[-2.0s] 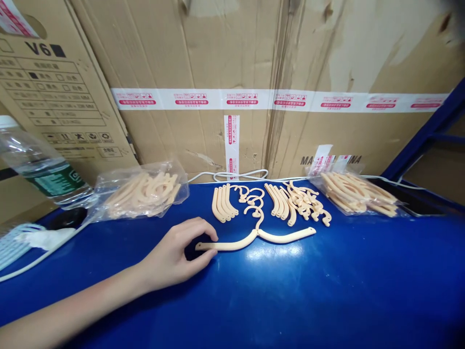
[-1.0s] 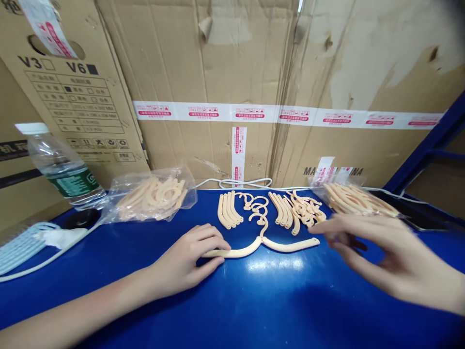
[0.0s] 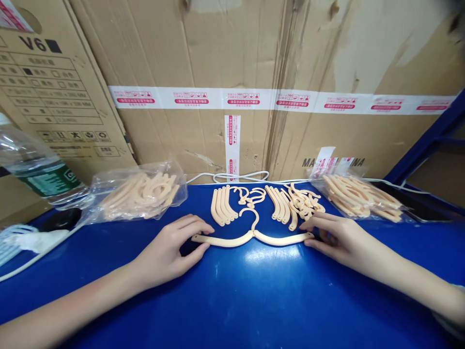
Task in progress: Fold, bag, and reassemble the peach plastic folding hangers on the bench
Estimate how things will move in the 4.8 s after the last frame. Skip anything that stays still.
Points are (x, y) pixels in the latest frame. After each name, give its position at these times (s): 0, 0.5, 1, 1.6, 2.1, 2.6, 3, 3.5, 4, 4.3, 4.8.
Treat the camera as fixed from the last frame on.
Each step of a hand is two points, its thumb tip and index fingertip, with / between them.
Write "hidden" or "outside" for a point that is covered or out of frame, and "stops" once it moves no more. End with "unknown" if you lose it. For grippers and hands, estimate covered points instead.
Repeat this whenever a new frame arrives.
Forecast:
peach plastic hanger arm: (214, 208) (214, 208) (214, 208) (214, 208) (214, 208) (215, 212) (214, 213) (214, 213) (218, 203) (233, 224) (220, 254)
peach plastic hanger hook: (240, 193) (240, 193) (240, 193) (240, 193) (240, 194) (241, 190) (238, 183) (238, 178) (264, 190) (274, 231) (272, 232)
left hand: (206, 239)/(214, 236) (203, 238)/(211, 235) (202, 240)/(206, 242) (202, 227)/(216, 223) (207, 219)/(218, 217) (215, 214)/(220, 218) (214, 215)/(218, 218) (215, 215)/(220, 220) (219, 213)/(227, 216) (238, 241)/(232, 210) (236, 256)/(234, 259)
right hand: (305, 237)/(301, 235) (309, 237)/(303, 235) (308, 234)/(305, 237) (291, 214)/(285, 219) (244, 201)/(236, 201) (241, 186)/(236, 192) (234, 184)/(232, 185) (238, 175)/(238, 172) (251, 213)/(255, 202) (260, 257)/(262, 252) (262, 251)/(259, 250)

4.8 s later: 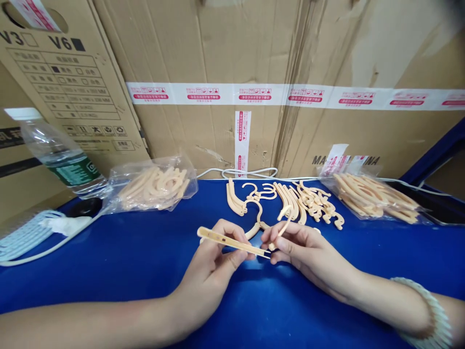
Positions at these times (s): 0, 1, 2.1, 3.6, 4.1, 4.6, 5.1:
peach plastic hanger arm: (232, 243) (238, 248) (234, 232) (229, 227) (229, 229) (233, 231) (232, 233)
peach plastic hanger hook: (283, 225) (278, 222) (259, 230) (251, 224) (249, 231) (247, 239) (254, 233)
peach plastic hanger arm: (283, 199) (283, 199) (283, 199) (281, 196) (283, 221) (289, 228) (290, 235)
left hand: (248, 246)/(245, 249) (255, 253)/(247, 254) (265, 263)/(249, 243) (262, 258)/(243, 236) (260, 261)/(246, 240) (263, 265)/(249, 247) (264, 266)/(248, 244)
right hand: (273, 242)/(269, 243) (270, 242)/(276, 246) (283, 222)/(278, 228) (293, 205)/(293, 196) (272, 253)/(271, 243) (269, 259)/(269, 254) (268, 273)/(273, 262)

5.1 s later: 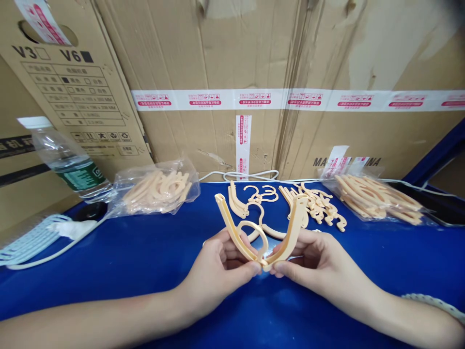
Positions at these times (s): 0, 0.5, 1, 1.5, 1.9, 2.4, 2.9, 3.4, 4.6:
peach plastic folding hanger: (262, 225) (262, 225) (262, 225) (262, 225) (266, 228) stops
peach plastic hanger arm: (235, 236) (218, 223) (225, 242) (232, 252) (241, 248) stops
peach plastic hanger hook: (256, 235) (251, 208) (260, 213) (258, 214) (263, 215) stops
peach plastic hanger arm: (292, 237) (296, 234) (293, 246) (291, 244) (297, 250) stops
left hand: (266, 268)/(251, 246) (252, 239)/(239, 235) (220, 237)/(214, 238) (224, 257)/(237, 236) (221, 246)/(238, 246) (222, 246)/(237, 241) (222, 242)/(231, 240) (220, 242)/(222, 245) (217, 238)/(224, 239)
right hand: (271, 275)/(275, 264) (292, 246)/(296, 237) (313, 240)/(306, 239) (312, 240)/(306, 234) (319, 246)/(320, 249) (320, 247)/(315, 245) (322, 238)/(317, 243) (320, 240)/(316, 242) (322, 241)/(312, 234)

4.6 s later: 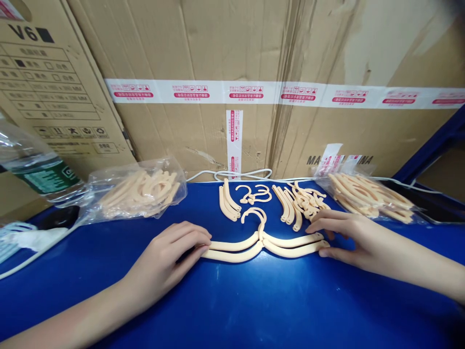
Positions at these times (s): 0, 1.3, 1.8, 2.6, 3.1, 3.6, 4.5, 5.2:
peach plastic hanger arm: (231, 258) (247, 261) stops
peach plastic hanger arm: (223, 206) (223, 206) (224, 207) (233, 194) (241, 243) (230, 250) (220, 284) (226, 288)
peach plastic hanger hook: (246, 191) (246, 191) (246, 191) (258, 181) (286, 234) (295, 223) (278, 243) (280, 249)
left hand: (203, 246)/(210, 247) (202, 240)/(211, 236) (223, 200)/(232, 204) (231, 204)/(240, 203) (242, 252)/(251, 265) (248, 261)/(237, 244) (252, 288)/(240, 289) (258, 299)/(243, 296)
right hand: (316, 245)/(306, 238) (317, 223)/(313, 225) (271, 196)/(267, 199) (258, 180)/(256, 181) (291, 234)/(282, 232) (283, 252)/(283, 244) (270, 279)/(268, 282) (268, 287)/(277, 289)

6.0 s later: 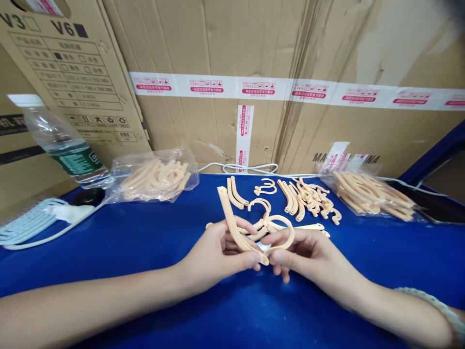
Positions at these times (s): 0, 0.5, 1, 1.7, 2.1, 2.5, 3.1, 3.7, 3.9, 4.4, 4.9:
peach plastic hanger arm: (256, 235) (256, 235) (256, 235) (256, 235) (256, 235) (256, 235) (256, 235) (256, 235) (256, 235) (256, 235) (240, 229)
peach plastic hanger arm: (295, 238) (295, 238) (295, 238) (295, 238) (295, 238) (295, 238) (295, 238) (295, 238) (295, 238) (295, 238) (294, 229)
peach plastic hanger arm: (235, 232) (230, 225) (226, 222) (226, 227) (233, 233) (232, 235) (228, 239) (229, 215) (237, 245) (242, 253) (240, 239)
peach plastic hanger hook: (286, 232) (263, 213) (261, 213) (245, 253) (263, 265) (266, 255) (263, 229) (272, 185) (269, 204) (271, 215) (268, 206)
peach plastic hanger arm: (287, 196) (287, 192) (294, 190) (301, 217) (303, 233) (302, 230) (301, 239) (305, 218) (303, 239) (299, 251) (294, 239)
left hand: (265, 263)/(253, 235) (262, 248)/(248, 230) (260, 245)/(247, 231) (262, 255)/(249, 237) (264, 265)/(253, 248) (266, 266)/(247, 252) (266, 265)/(245, 255) (228, 209)/(219, 209) (224, 240)/(219, 235) (224, 246)/(218, 254) (216, 234)/(217, 244)
right hand: (272, 253)/(265, 251) (287, 210)/(281, 210) (314, 197)/(302, 193) (278, 247)/(279, 235) (274, 260)/(275, 255) (271, 270)/(274, 256) (268, 267)/(275, 259) (329, 214)/(326, 215) (325, 232)/(326, 233) (325, 242)/(331, 245) (319, 233)/(325, 233)

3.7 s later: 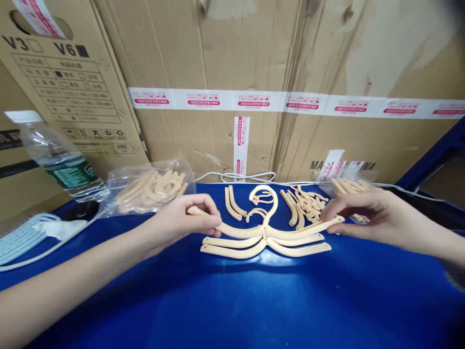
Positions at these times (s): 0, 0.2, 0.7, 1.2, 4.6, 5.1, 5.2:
peach plastic hanger arm: (232, 253) (232, 253) (232, 253) (237, 244) stops
peach plastic hanger arm: (297, 252) (297, 252) (297, 252) (293, 242) stops
peach plastic hanger arm: (226, 229) (235, 261) (241, 269) (238, 254) (233, 258) stops
peach plastic hanger hook: (268, 199) (266, 218) (269, 228) (266, 218) stops
peach plastic hanger arm: (304, 232) (303, 254) (300, 266) (294, 252) (301, 258) stops
left hand: (225, 224)/(216, 223) (220, 257)/(216, 252) (221, 262)/(215, 271) (213, 249)/(214, 260) (249, 305)/(245, 317) (250, 304)/(246, 319) (247, 299)/(244, 315)
right hand: (328, 226)/(325, 227) (325, 245)/(327, 246) (326, 255)/(332, 258) (319, 245)/(325, 245) unknown

